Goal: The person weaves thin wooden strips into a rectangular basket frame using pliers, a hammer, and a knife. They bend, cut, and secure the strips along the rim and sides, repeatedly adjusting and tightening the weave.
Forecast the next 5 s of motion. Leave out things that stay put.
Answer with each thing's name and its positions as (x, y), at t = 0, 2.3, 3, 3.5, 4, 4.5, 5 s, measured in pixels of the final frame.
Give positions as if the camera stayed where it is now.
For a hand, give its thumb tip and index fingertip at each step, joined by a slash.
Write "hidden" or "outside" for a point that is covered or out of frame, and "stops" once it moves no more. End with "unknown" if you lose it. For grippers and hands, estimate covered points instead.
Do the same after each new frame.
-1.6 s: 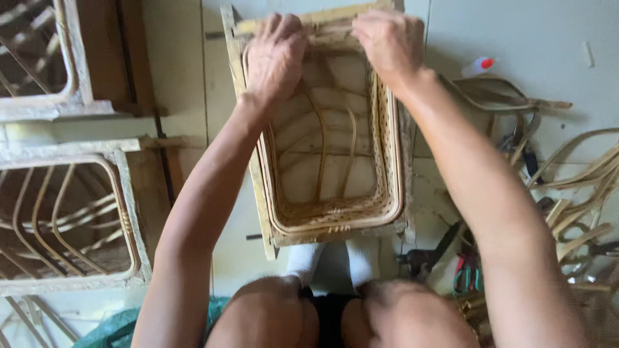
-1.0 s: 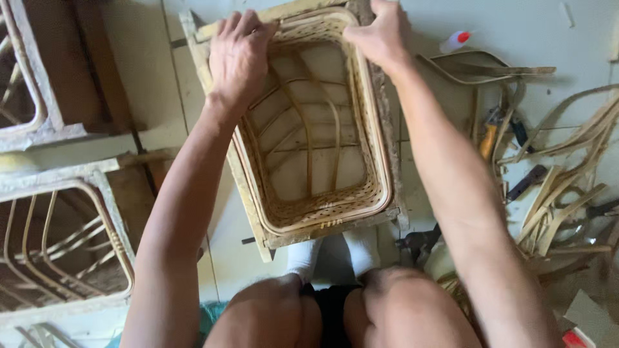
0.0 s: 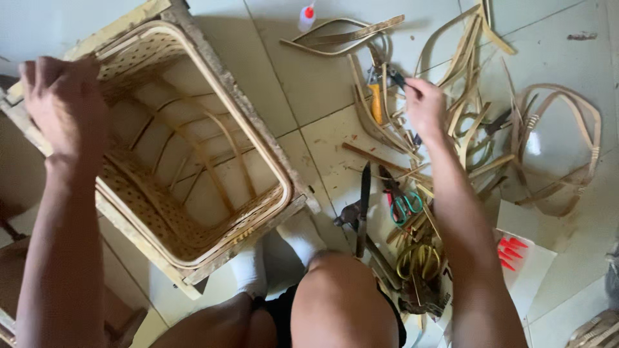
pruning shears with orange and black handles: (383, 82) (223, 124) (173, 118) (164, 106) (161, 99) (405, 54) (381, 86)
left hand: (82, 79)/(94, 85) (89, 69)/(91, 59) (95, 70)/(98, 58) (99, 74)/(97, 51) (86, 71)/(83, 46) (95, 61)/(104, 46) (118, 68)/(100, 60)
right hand: (409, 92)/(407, 85) (215, 144)/(205, 118) (161, 130)/(169, 134) (151, 119)/(162, 117) (155, 115)/(167, 122) (387, 72)/(410, 52) (351, 64)/(360, 49)

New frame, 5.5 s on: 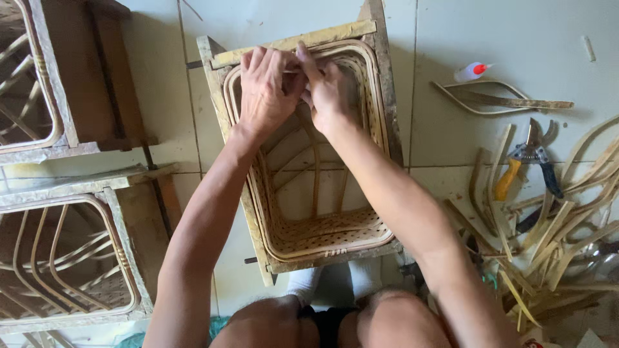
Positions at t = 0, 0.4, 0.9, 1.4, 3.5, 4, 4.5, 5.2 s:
woven basket in wooden mold frame: (311, 150) (311, 145) (313, 143) (314, 141) (322, 146) (325, 150) (317, 155) (316, 142)
left hand: (301, 71)/(293, 59) (306, 78)/(302, 63) (310, 81)/(309, 71) (307, 84)/(308, 74) unknown
right hand: (305, 47)/(308, 65) (309, 60)/(315, 62) (314, 65)/(320, 65) (316, 66)/(321, 68) (407, 216)/(408, 225) (315, 266)/(317, 251) (302, 259)/(309, 251) (480, 226)/(481, 216)

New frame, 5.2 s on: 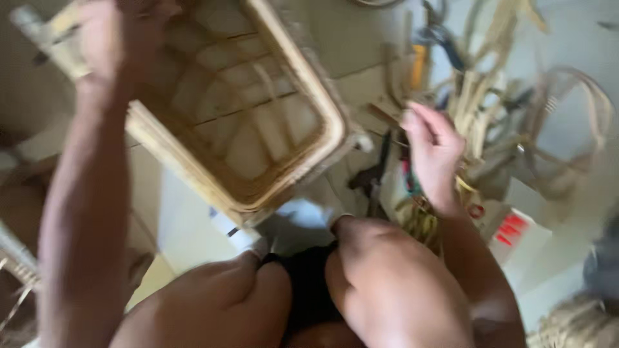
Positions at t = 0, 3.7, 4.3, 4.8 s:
dark-handled hammer: (369, 189) (277, 157) (279, 169) (304, 41)
right hand: (401, 127)/(400, 117) (265, 175)/(260, 161) (275, 185)/(271, 179) (292, 63)/(292, 60)

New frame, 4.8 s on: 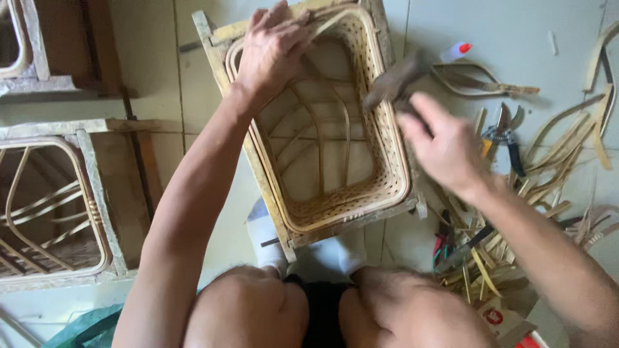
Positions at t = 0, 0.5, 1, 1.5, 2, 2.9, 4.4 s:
woven basket in wooden mold frame: (317, 118) (321, 121) (316, 119) (320, 126) (320, 123) (330, 124) (324, 119)
dark-handled hammer: (421, 108) (429, 69) (461, 95) (436, 136) (433, 150) stops
left hand: (306, 41)/(304, 36) (305, 48)/(301, 42) (307, 42)/(314, 35) (304, 52)/(297, 50) (301, 50)/(297, 50) (307, 55)/(300, 50) (298, 57)/(299, 52)
right hand: (405, 123)/(404, 119) (378, 60)/(353, 49) (447, 89)/(457, 63) (430, 140)/(437, 129) (395, 138)/(382, 135) (253, 147)/(247, 140) (503, 86)/(496, 88)

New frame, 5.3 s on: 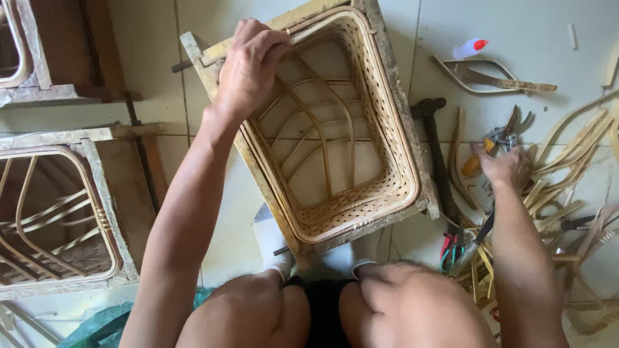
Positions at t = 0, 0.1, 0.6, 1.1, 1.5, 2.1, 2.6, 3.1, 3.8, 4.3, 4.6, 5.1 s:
pruning shears with orange and black handles: (501, 143) (502, 150) (359, 110) (313, 94) (309, 93) (517, 153) (497, 162) stops
left hand: (285, 47)/(287, 43) (286, 47)/(286, 42) (284, 49)/(286, 42) (282, 49)/(282, 38) (281, 52)/(282, 40) (288, 56)/(293, 37) (289, 53)/(279, 41) (287, 61)/(279, 46) (291, 58)/(289, 48) (291, 62)/(286, 54) (291, 58)/(292, 47) (293, 57)/(287, 60)
right hand: (475, 145)/(524, 143) (484, 155)/(503, 158) (348, 138)/(341, 113) (304, 118)/(306, 93) (301, 113)/(299, 93) (500, 156)/(522, 154) (422, 107)/(418, 100) (294, 37)/(302, 48) (296, 41)/(305, 36) (300, 39)/(305, 38) (305, 38)/(305, 41) (313, 46)/(307, 56)

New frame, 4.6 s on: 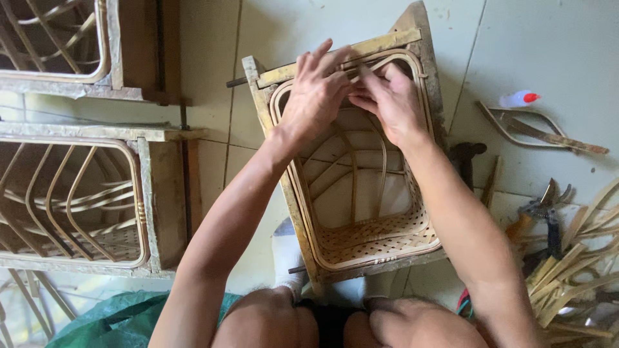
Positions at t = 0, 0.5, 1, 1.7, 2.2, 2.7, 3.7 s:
woven basket in wooden mold frame: (354, 160) (357, 162) (360, 163) (365, 161) (362, 163) (371, 163) (370, 163)
left hand: (348, 88)/(351, 78) (350, 87)/(343, 89) (351, 91)/(346, 86) (351, 91)/(345, 86) (350, 89)/(345, 85) (354, 91)/(351, 86) (355, 84)/(357, 64)
right hand: (365, 71)/(363, 73) (371, 80)/(364, 87) (299, 183)/(303, 178) (293, 174)/(286, 162) (296, 173)/(288, 166) (313, 169)/(309, 154) (437, 149)/(412, 135)

